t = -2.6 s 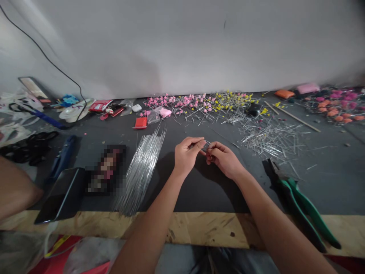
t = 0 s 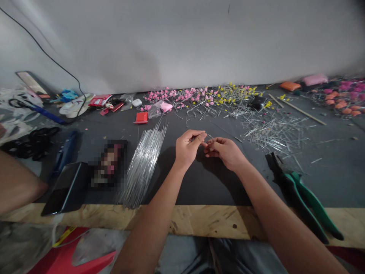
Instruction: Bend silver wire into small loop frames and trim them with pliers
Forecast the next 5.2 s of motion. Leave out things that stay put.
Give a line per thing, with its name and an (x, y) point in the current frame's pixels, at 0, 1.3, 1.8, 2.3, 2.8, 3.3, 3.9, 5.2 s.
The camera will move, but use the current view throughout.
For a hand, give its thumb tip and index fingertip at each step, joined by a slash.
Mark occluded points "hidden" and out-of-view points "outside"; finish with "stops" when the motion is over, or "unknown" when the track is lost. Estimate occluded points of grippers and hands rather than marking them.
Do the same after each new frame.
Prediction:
left hand: (206, 135)/(206, 135) (197, 130)/(197, 132) (207, 138)/(205, 132) (206, 138)/(206, 135) (207, 138)/(206, 133) (197, 130)/(199, 132) (197, 131)/(198, 133) (202, 136)/(202, 138)
right hand: (208, 145)/(209, 145) (207, 143)/(206, 144) (209, 139)/(208, 141) (210, 139)/(209, 141) (212, 138)/(211, 140) (209, 139)/(208, 141) (208, 144)/(206, 144) (209, 142)/(209, 134)

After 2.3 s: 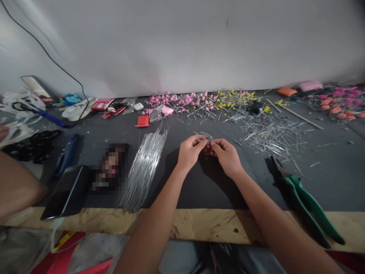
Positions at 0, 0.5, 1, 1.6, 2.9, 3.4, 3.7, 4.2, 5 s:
small silver wire loop frame: (207, 138) (207, 138) (205, 139) (204, 140) (205, 144) (205, 144) (204, 146) (203, 147) (209, 138)
left hand: (207, 141)/(207, 139) (208, 142)/(206, 136) (198, 134)/(200, 136) (198, 134)/(199, 137) (203, 139)/(203, 142) (205, 140)/(205, 144) (205, 140)/(205, 144) (204, 141)/(204, 144) (205, 137)/(205, 136)
right hand: (211, 143)/(210, 144) (213, 142)/(212, 143) (210, 143)/(209, 144) (209, 148)/(207, 147) (210, 146)/(209, 138) (208, 148)/(206, 138) (206, 148)/(205, 144) (207, 149)/(206, 148) (212, 140)/(211, 139)

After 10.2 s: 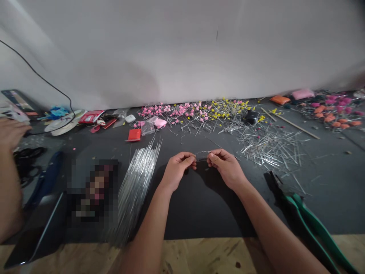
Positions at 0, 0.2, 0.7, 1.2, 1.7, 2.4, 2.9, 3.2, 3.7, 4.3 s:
left hand: (194, 158)/(195, 158) (195, 158)/(195, 158) (195, 156)/(196, 154) (193, 155)/(193, 151) (194, 156)/(195, 154) (197, 158)/(195, 155) (197, 156)/(184, 142) (196, 156)/(190, 144) (196, 156)/(192, 149) (195, 159)/(192, 153)

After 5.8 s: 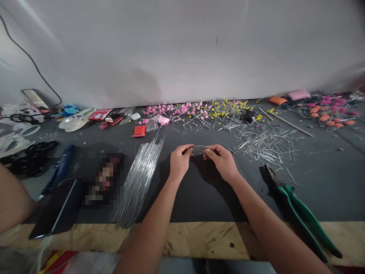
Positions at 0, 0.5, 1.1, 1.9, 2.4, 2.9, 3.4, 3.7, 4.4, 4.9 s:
small silver wire loop frame: (198, 150) (200, 150) (203, 152) (201, 149) (201, 150) (200, 148) (202, 150) (203, 153) (198, 158) (198, 158)
left hand: (192, 148)/(194, 145) (196, 151)/(196, 147) (199, 152)/(198, 149) (197, 149)/(194, 145) (196, 149)/(196, 148) (195, 148)/(194, 149) (202, 156)/(202, 148) (203, 158)/(200, 160) (148, 180)/(146, 181) (146, 176)/(145, 174)
right hand: (207, 150)/(205, 151) (207, 151)/(205, 151) (210, 152)/(209, 153) (209, 149)/(207, 150) (208, 149)/(206, 148) (205, 151)/(205, 143) (208, 147)/(207, 143) (214, 171)/(210, 161) unknown

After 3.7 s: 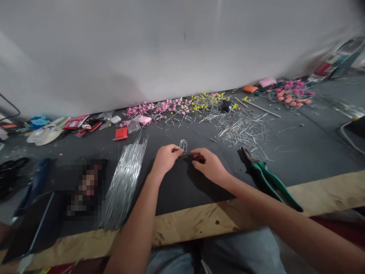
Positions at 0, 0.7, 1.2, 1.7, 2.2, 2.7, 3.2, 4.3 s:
green-handled pliers: (265, 175) (265, 175) (265, 176) (270, 180) (244, 216) (244, 192) (232, 188) (219, 199)
straight silver wire: hidden hidden hidden (168, 174) (213, 184) (218, 168) (208, 164) (208, 169)
left hand: (185, 151)/(183, 154) (132, 181)/(131, 182) (129, 178)/(130, 176) (169, 175)/(171, 176) (211, 188)/(219, 193) (198, 183)/(203, 177) (191, 173)/(189, 169) (193, 175)/(196, 173)

